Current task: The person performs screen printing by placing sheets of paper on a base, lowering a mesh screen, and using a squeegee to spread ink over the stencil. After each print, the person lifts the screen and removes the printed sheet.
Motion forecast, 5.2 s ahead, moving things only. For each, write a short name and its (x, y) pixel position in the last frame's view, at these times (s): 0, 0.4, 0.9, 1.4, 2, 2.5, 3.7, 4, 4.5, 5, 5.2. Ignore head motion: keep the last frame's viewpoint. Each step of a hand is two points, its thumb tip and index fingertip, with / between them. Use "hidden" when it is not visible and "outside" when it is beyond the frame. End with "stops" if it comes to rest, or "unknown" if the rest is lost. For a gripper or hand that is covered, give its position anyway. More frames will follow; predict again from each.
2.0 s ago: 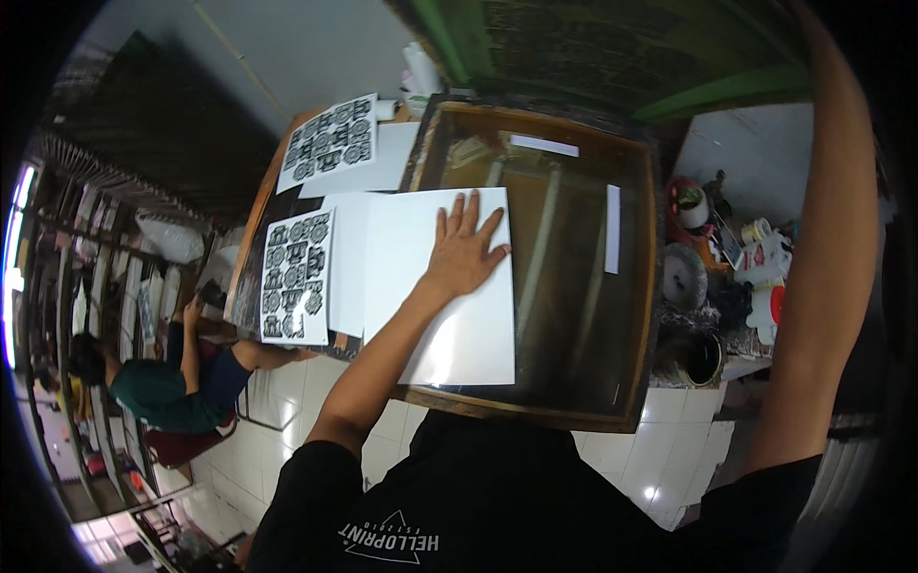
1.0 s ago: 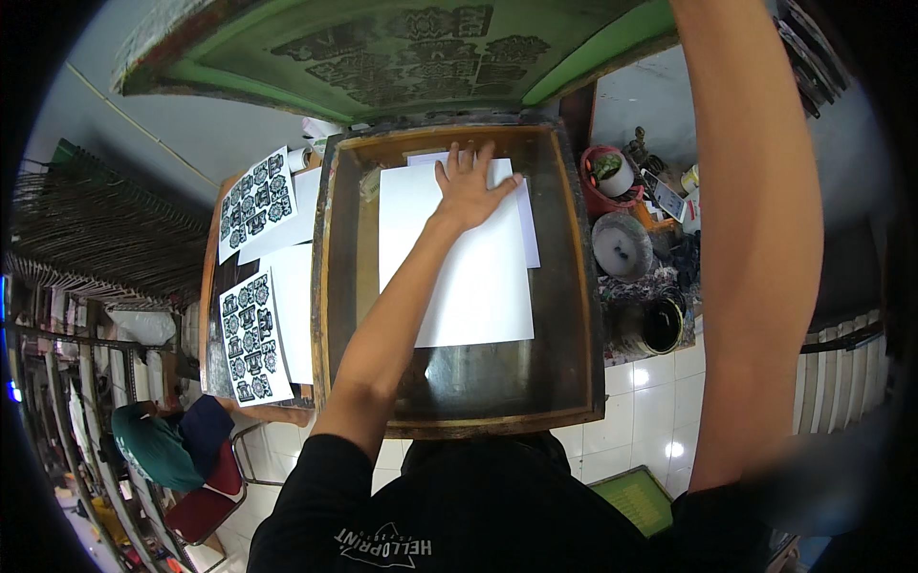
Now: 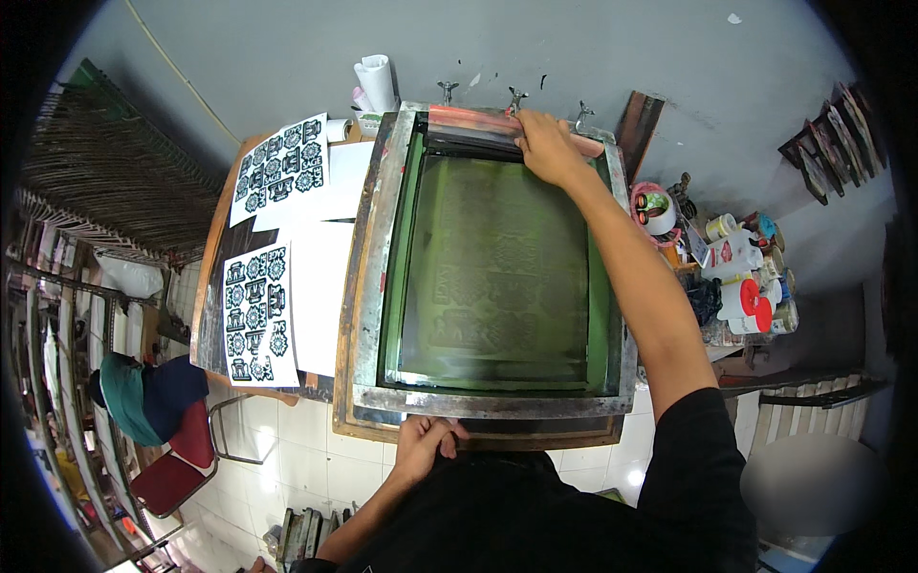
green mesh screen in metal frame: (495, 265) (496, 265) (494, 267) (501, 269) (500, 269) (500, 269) (495, 260) (499, 265) (527, 271) (536, 84) (536, 86)
squeegee with reddish wooden handle: (509, 136) (509, 142) (500, 313) (514, 326) (501, 363) (499, 351) (504, 130) (510, 124) (599, 193) (666, 200) (685, 202)
left hand: (447, 423)/(461, 435) (449, 424)/(461, 437) (451, 416)/(460, 427) (438, 407)/(461, 406) (421, 418)/(449, 412) (412, 431)/(442, 412) (410, 443)/(428, 428) (412, 440)/(428, 427) (355, 427)/(412, 397) (287, 256)/(448, 177) (311, 216)/(471, 173)
right hand: (522, 141)/(519, 118) (521, 151)/(518, 128) (519, 325)/(513, 305) (526, 348)/(533, 330) (506, 378)/(513, 350) (511, 351)/(509, 341) (506, 137)/(514, 117) (511, 126)/(523, 109) (671, 215)/(696, 186) (738, 39)/(743, 24) (762, 59)/(760, 32)

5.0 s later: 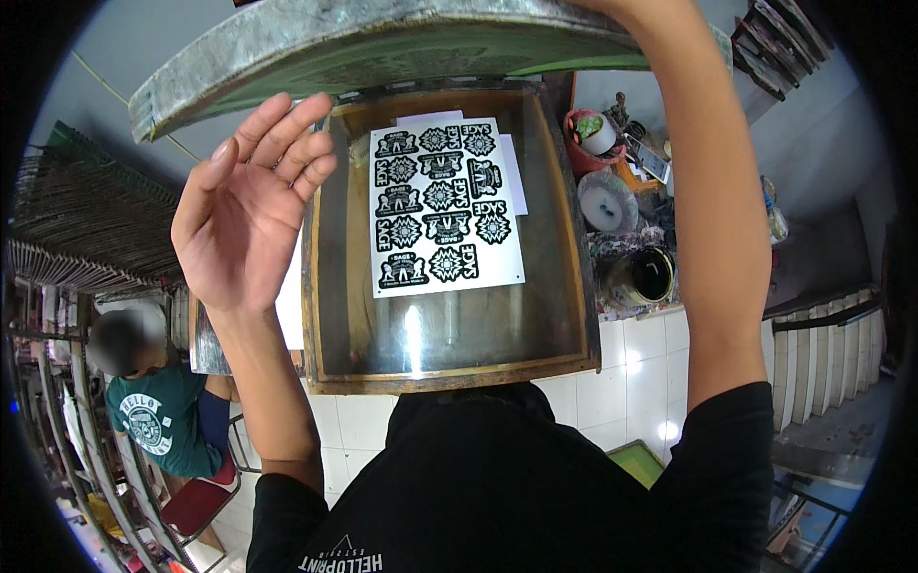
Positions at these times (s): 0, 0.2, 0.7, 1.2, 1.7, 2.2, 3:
green mesh screen in metal frame: (423, 43) (421, 43) (442, 193) (440, 208) (442, 209) (438, 214) (426, 198)
squeegee with reddish wooden handle: (470, 60) (498, 59) (557, 61) (551, 149) (539, 162) (535, 170) (480, 98)
left hand: (206, 152)/(286, 90) (217, 128)/(301, 85) (369, 341)/(388, 341) (397, 364)/(405, 366) (393, 367)/(417, 364) (393, 371)/(412, 371) (353, 350)/(389, 337)
right hand: outside outside (535, 16)/outside (537, 127)/(566, 112) (520, 146)/(542, 123) (519, 155)/(538, 132) (486, 95)/(503, 47)

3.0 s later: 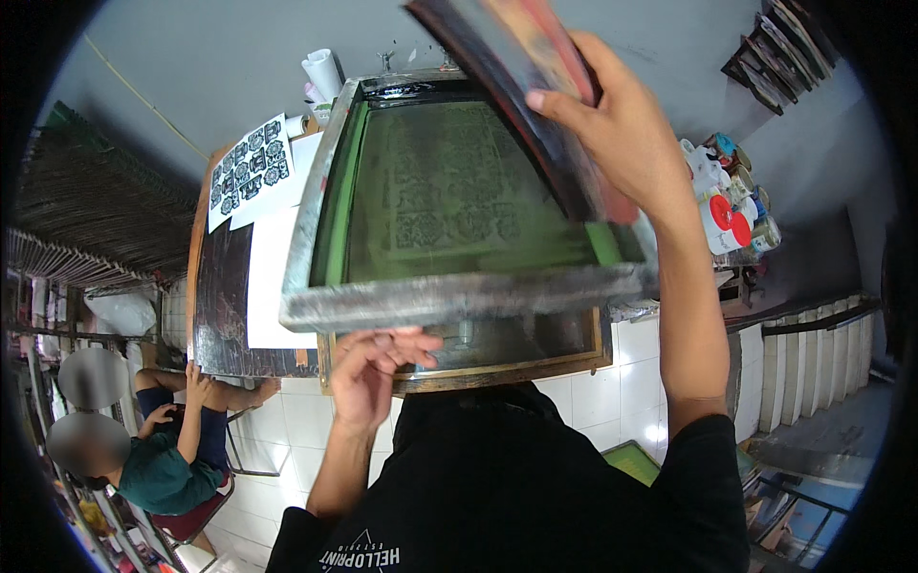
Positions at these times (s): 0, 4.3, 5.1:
green mesh screen in metal frame: (452, 193) hidden (446, 1)
white paper sheet: (270, 279) (442, 230) (460, 209)
left hand: (380, 344)/(416, 330) (502, 188)/(484, 153) (526, 155)/(494, 116)

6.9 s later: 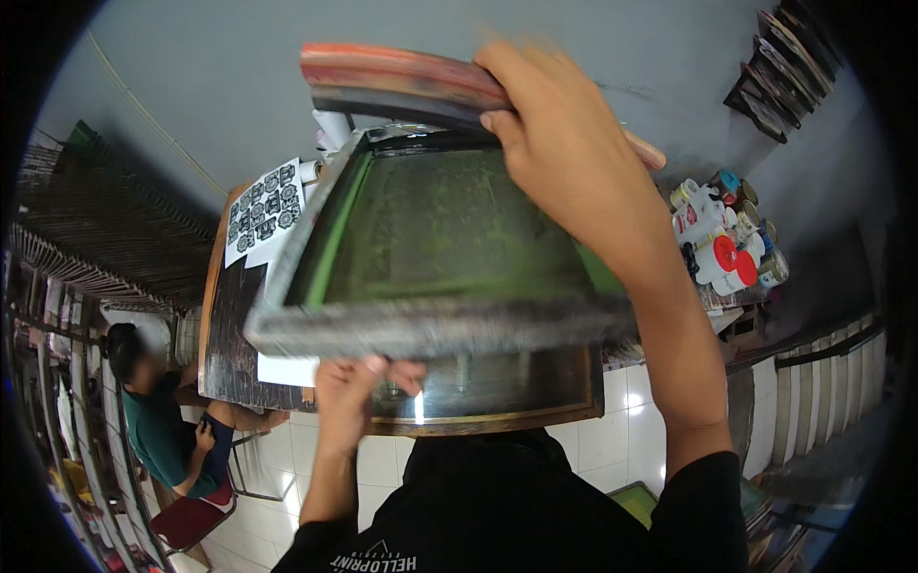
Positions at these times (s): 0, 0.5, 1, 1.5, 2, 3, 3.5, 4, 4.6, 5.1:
green mesh screen in metal frame: (452, 236) (452, 262) stops
squeegee with reddish wooden handle: (466, 97) (455, 138) (454, 151) (462, 302) (460, 302) (464, 333) (464, 345) (460, 287) (453, 187) (452, 148)
left hand: (376, 362)/(401, 369) (421, 415)/(435, 425) (420, 417)/(433, 427) (421, 403)/(431, 417) (408, 397)/(428, 397) (383, 402)/(416, 399) (387, 407)/(419, 397) (390, 420)/(417, 403) (389, 429)/(414, 417) (392, 428)/(413, 414)
right hand: (481, 104)/(477, 56) (462, 142)/(457, 124) (461, 154)/(458, 135) (473, 311)/(468, 292) (474, 321)/(473, 294) (472, 351)/(471, 315) (468, 357)/(465, 331) (465, 298)/(461, 277) (457, 202)/(454, 176) (453, 159)/(454, 134)

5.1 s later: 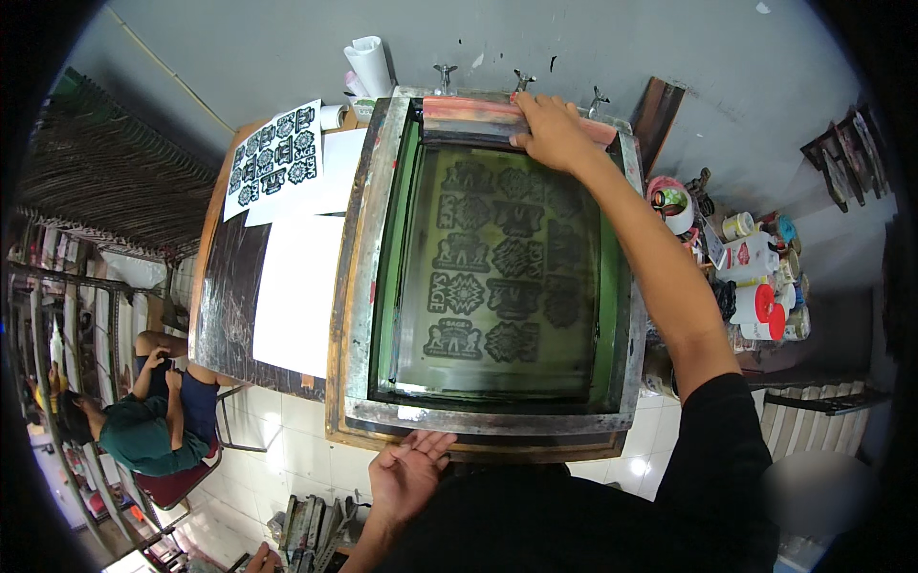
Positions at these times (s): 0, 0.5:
right hand: (515, 136)/(521, 105) (522, 113)/(529, 91)

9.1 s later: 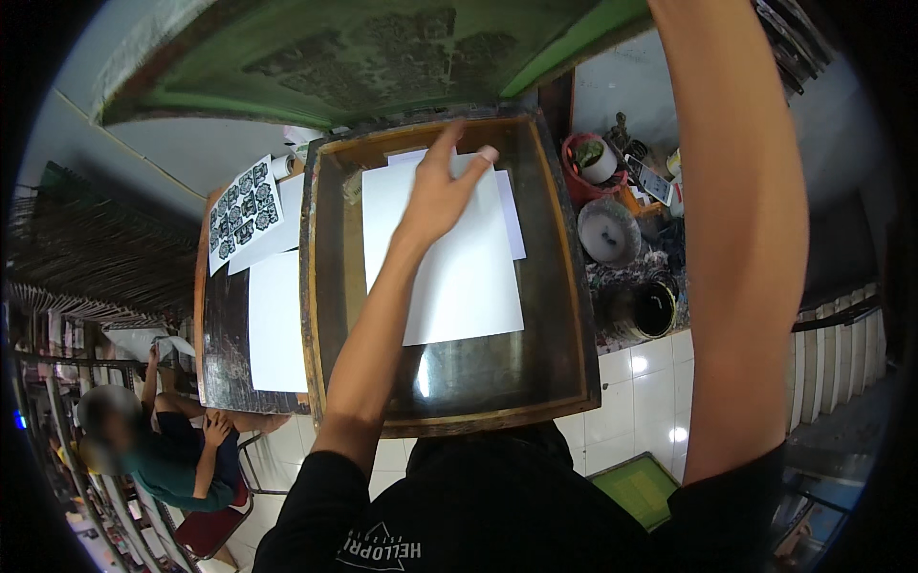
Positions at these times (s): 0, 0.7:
left hand: (484, 158)/(456, 124) (412, 407)/(430, 423)

